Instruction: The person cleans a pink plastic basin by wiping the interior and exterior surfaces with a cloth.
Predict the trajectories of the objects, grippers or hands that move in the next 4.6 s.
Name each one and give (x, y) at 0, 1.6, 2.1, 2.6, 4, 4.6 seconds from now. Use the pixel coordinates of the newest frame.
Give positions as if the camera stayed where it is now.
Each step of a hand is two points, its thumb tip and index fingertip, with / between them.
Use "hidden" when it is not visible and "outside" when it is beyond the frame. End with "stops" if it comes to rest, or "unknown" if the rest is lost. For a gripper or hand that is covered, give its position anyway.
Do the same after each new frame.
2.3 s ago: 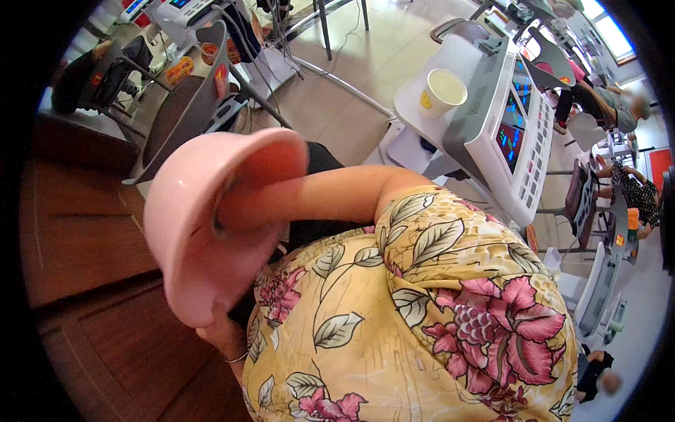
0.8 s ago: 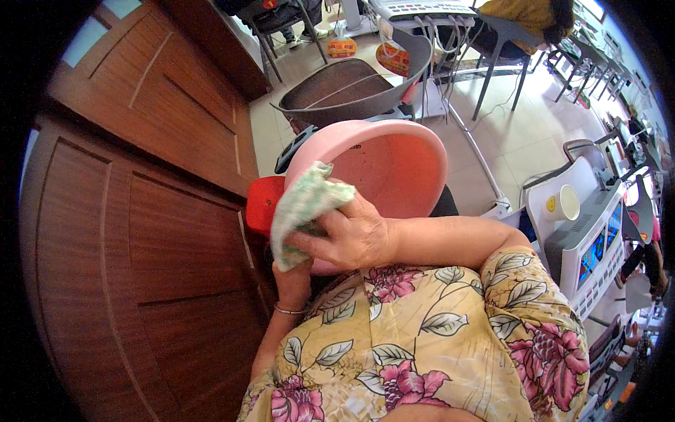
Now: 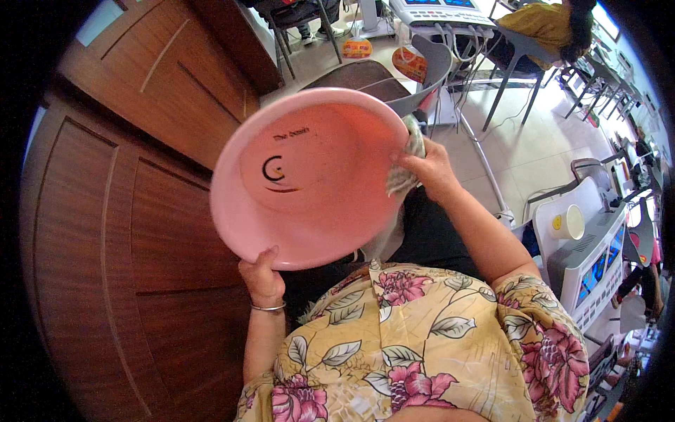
pink plastic basin: (308, 177) (295, 203) (289, 206) (291, 202) (271, 137) (290, 174)
green and white cloth: (407, 158) (374, 225) (371, 224) (376, 220) (359, 204) (387, 144)
right hand: (394, 159)/(394, 143) (365, 224)/(363, 221) (364, 228)/(359, 220) (367, 226)/(364, 221) (352, 200)/(349, 186) (370, 171)/(377, 145)

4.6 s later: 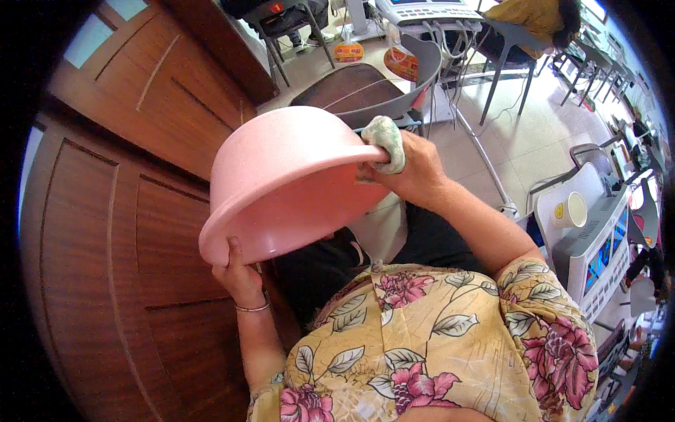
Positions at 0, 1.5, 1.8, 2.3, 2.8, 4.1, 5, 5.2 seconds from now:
pink plastic basin: (290, 181) (274, 179) (269, 171) (275, 188) (279, 174) (307, 178) (337, 201) (341, 207)
green and white cloth: (383, 146) (391, 177) (384, 192) (389, 191) (384, 199) (399, 171) (320, 197) (315, 213)
left hand: (234, 238)/(223, 228) (256, 242)/(247, 226) (268, 238)/(269, 221) (258, 239)/(258, 224) (282, 237)/(279, 220) (290, 244)/(272, 226) (284, 241)/(274, 225) (285, 240)/(275, 222)
right hand: (368, 173)/(373, 147) (368, 200)/(368, 179) (361, 208)/(361, 189) (367, 215)/(365, 194) (364, 214)/(360, 191) (383, 183)/(384, 171) (355, 237)/(318, 223) (348, 252)/(317, 237)

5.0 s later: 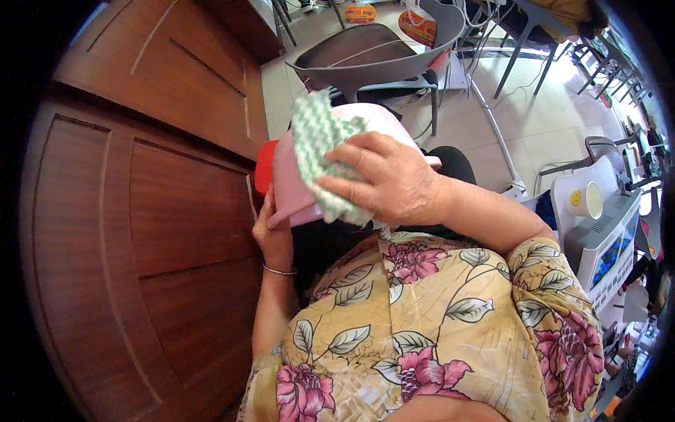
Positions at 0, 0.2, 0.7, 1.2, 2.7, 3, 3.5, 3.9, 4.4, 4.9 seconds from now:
pink plastic basin: (343, 160) (347, 166) (324, 168) (346, 177) hidden hidden hidden hidden hidden hidden
green and white cloth: (325, 153) (319, 171) (381, 122) (401, 126) (342, 187) (328, 179) (365, 167) (354, 115) (345, 148) (349, 132)
left hand: (283, 202)/(273, 184) (285, 201)/(274, 182) (261, 201)/(253, 185) (269, 204)/(266, 191) unknown
right hand: (362, 200)/(323, 182) (354, 216)/(320, 198) (384, 158)/(374, 127) (388, 126)/(380, 131) (340, 199)/(332, 181) (331, 204)/(318, 167) (363, 189)/(354, 160) (349, 121)/(341, 123) (349, 211)/(335, 166) (339, 148)/(335, 127)

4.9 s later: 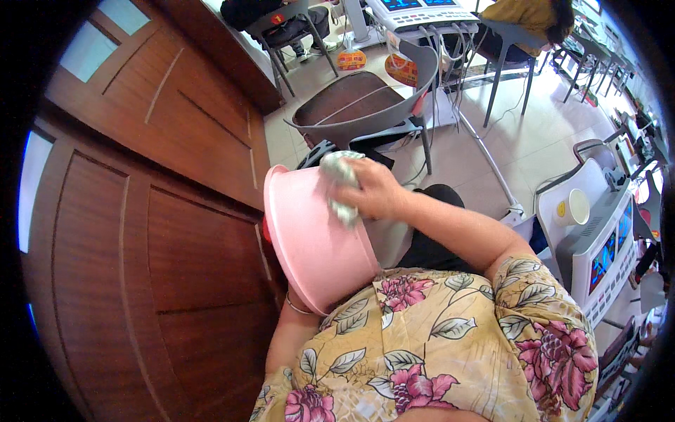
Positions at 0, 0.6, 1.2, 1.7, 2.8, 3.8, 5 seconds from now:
pink plastic basin: hidden hidden (301, 240) (296, 238) (353, 214) (307, 218) (351, 225)
green and white cloth: (341, 184) (338, 152) (362, 226) (328, 200) (354, 137) (381, 216) (319, 161)
right hand: (333, 199)/(329, 181) (323, 165)/(317, 160) (350, 210)/(348, 220) (342, 255)/(322, 218) (343, 150)/(333, 143) (373, 193)/(365, 199) (316, 182)/(324, 170)

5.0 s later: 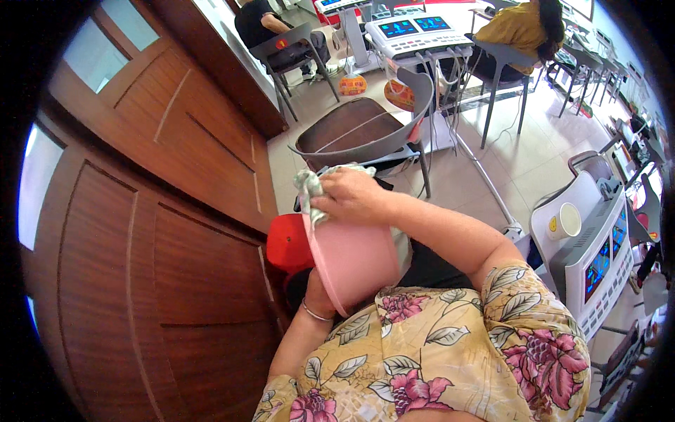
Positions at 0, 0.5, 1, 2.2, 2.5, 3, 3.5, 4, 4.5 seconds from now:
pink plastic basin: (351, 248) (337, 252) (348, 241) (320, 246) (308, 244) (327, 251) (361, 248) (357, 253) (372, 244)
green and white cloth: (322, 188) (331, 230) (349, 167) (384, 243) (374, 235) (336, 228) (369, 212) (361, 217) (349, 186)
left hand: (325, 254)/(348, 238) (312, 249)/(335, 233) (319, 268)/(347, 254) (288, 252)/(314, 232) (275, 248)/(303, 226) (310, 250)/(334, 226) (352, 249)/(380, 244) (338, 254)/(360, 250) (365, 278)/(370, 262)
right hand: (319, 208)/(326, 197) (337, 264)/(324, 242) (349, 179)/(344, 183) (376, 228)/(374, 235) (376, 249)/(379, 244) (355, 264)/(328, 251) (371, 240)/(362, 223) (371, 251)/(357, 234) (360, 197)/(354, 189)

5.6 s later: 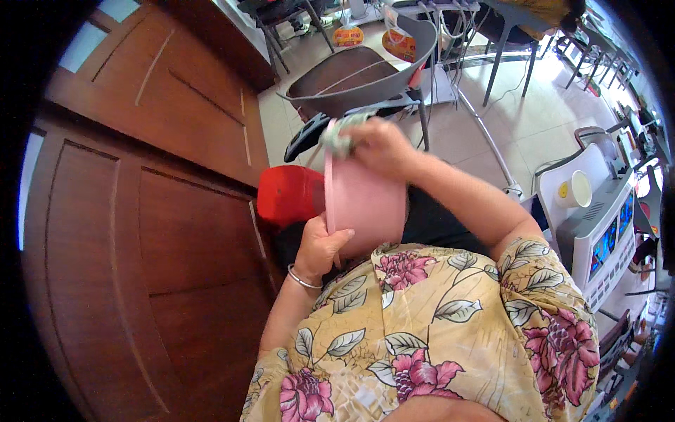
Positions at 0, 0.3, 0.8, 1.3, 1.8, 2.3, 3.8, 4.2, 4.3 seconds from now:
pink plastic basin: (365, 198) (356, 204) (340, 196) (347, 195) (351, 187) (354, 183) (328, 179) (327, 193) (327, 191)
green and white cloth: (344, 134) (335, 155) (356, 150) (328, 156) (353, 120) (352, 107) (391, 118) (350, 142) (336, 143)
left hand: (351, 232)/(354, 215) (344, 226)/(342, 199) (324, 211)/(325, 197) (318, 217)/(319, 216) (323, 220)/(323, 218) (326, 227)/(324, 224) (272, 211)/(275, 196) (280, 213)/(283, 198) (283, 214)/(286, 198)
right hand: (356, 150)/(340, 142) (352, 177)/(333, 167) (371, 171)/(355, 156) (347, 171)/(331, 156) (360, 142)/(363, 134) (356, 118)/(356, 123) (391, 121)/(385, 126) (356, 167)/(350, 144) (342, 173)/(334, 145)

